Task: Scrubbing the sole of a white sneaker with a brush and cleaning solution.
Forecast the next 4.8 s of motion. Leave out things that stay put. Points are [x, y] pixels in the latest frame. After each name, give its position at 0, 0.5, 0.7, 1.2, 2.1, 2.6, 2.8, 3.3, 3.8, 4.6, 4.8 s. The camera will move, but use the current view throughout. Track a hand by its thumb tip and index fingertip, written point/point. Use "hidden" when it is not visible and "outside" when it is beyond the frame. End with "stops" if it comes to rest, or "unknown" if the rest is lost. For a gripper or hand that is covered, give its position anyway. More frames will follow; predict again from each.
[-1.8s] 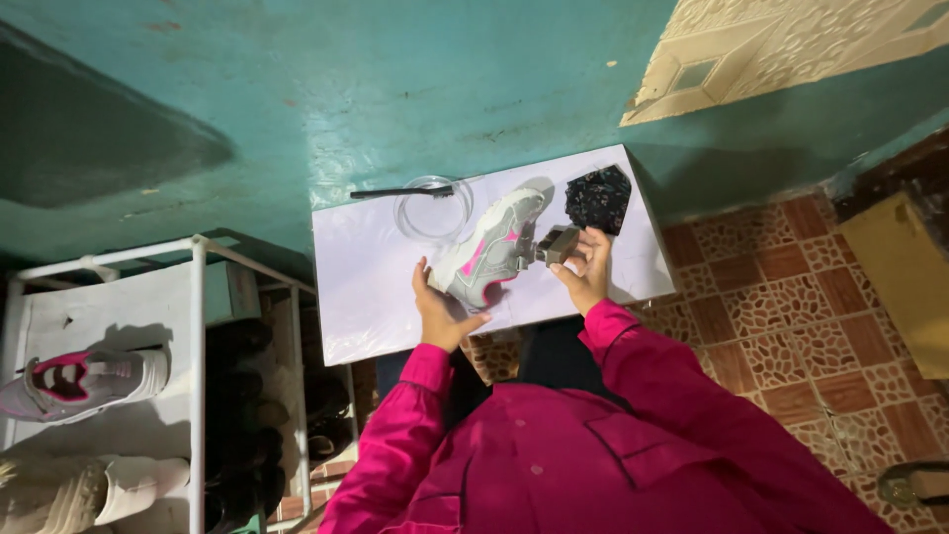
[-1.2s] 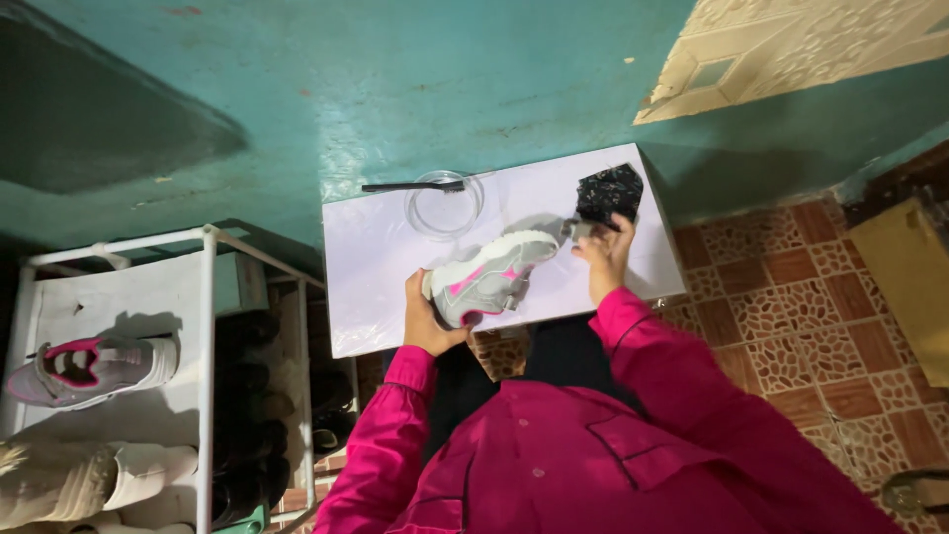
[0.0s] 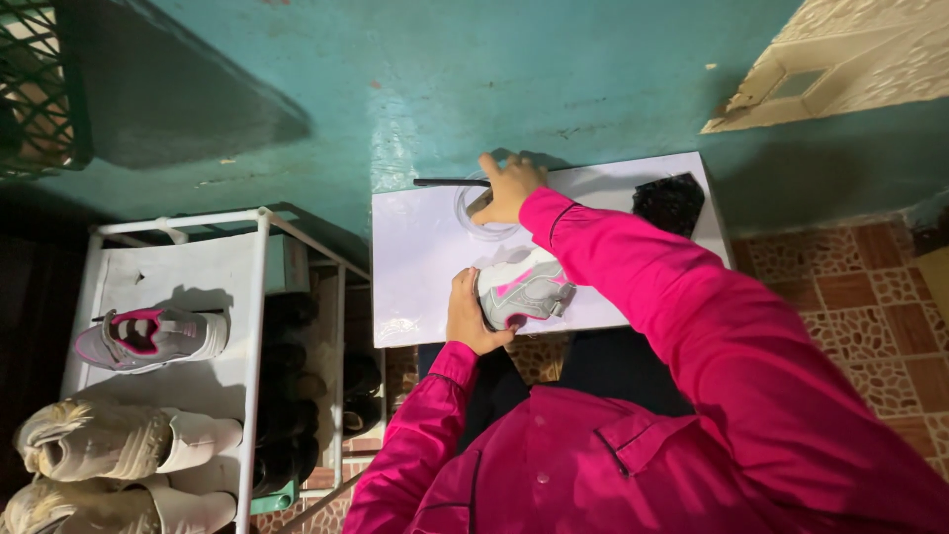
gray and pink sneaker: [529, 288] [531, 289] [532, 289] [533, 284] [534, 281] [535, 281] [538, 281] [535, 273] [530, 257] [527, 268] [530, 268]
wooden scrub brush: [480, 203] [481, 209] [481, 208] [504, 190] [513, 198] [512, 200] [513, 186] [616, 181] [618, 217] [601, 223] [623, 214]
left hand: [517, 328]/[475, 264] [518, 328]/[476, 261] [520, 328]/[478, 261] [519, 329]/[478, 260] [517, 327]/[478, 260] [517, 327]/[478, 261] [518, 328]/[478, 261] [514, 325]/[465, 256] [506, 300]/[442, 255] [515, 312]/[453, 262] [516, 317]/[457, 266]
right hand: [473, 222]/[483, 165] [479, 224]/[478, 176] [481, 221]/[480, 174] [494, 208]/[510, 152] [529, 231]/[515, 176] [528, 233]/[511, 176] [523, 220]/[513, 160] [621, 192]/[628, 152] [598, 227]/[651, 188] [581, 251]/[621, 194] [602, 231]/[650, 190]

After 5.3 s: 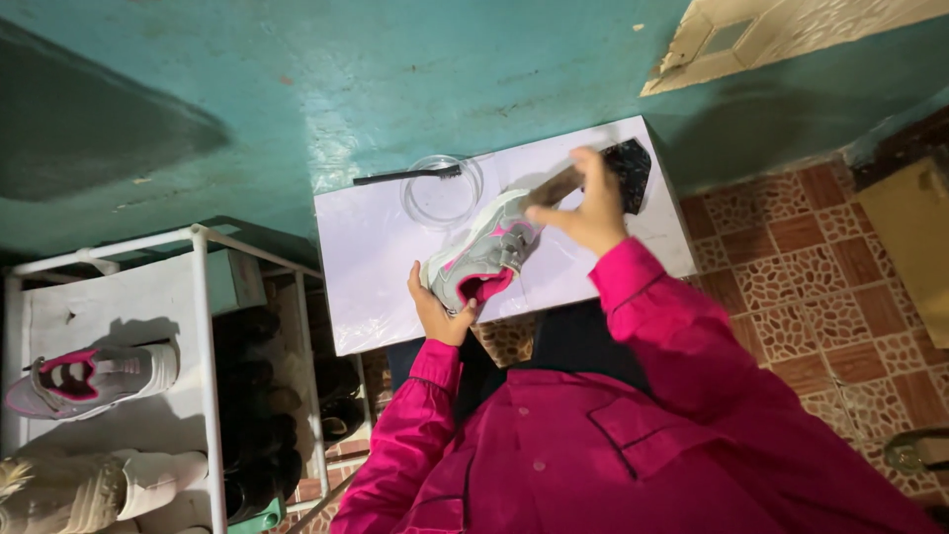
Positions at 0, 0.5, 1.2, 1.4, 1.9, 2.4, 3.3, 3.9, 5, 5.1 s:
wooden scrub brush: [552, 190] [537, 193] [526, 201] [549, 183] [541, 199] [554, 190] [559, 190] [553, 191] [549, 180] [530, 196]
right hand: [532, 216]/[574, 154] [520, 221]/[552, 157] [510, 224]/[535, 162] [531, 204]/[565, 147] [527, 224]/[550, 166] [539, 220]/[572, 169] [541, 215]/[580, 165] [538, 218]/[571, 169] [535, 211]/[564, 144] [519, 227]/[543, 159]

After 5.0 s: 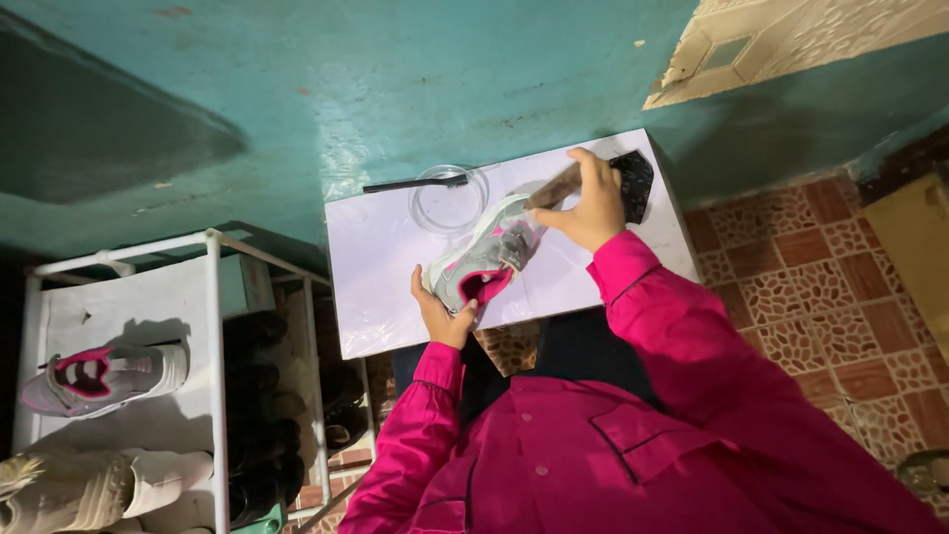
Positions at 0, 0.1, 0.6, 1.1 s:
wooden scrub brush: [555, 188] [537, 204] [561, 186] [550, 189]
right hand: [541, 219]/[570, 154] [525, 234]/[549, 168] [542, 202]/[578, 145] [527, 206]/[564, 150]

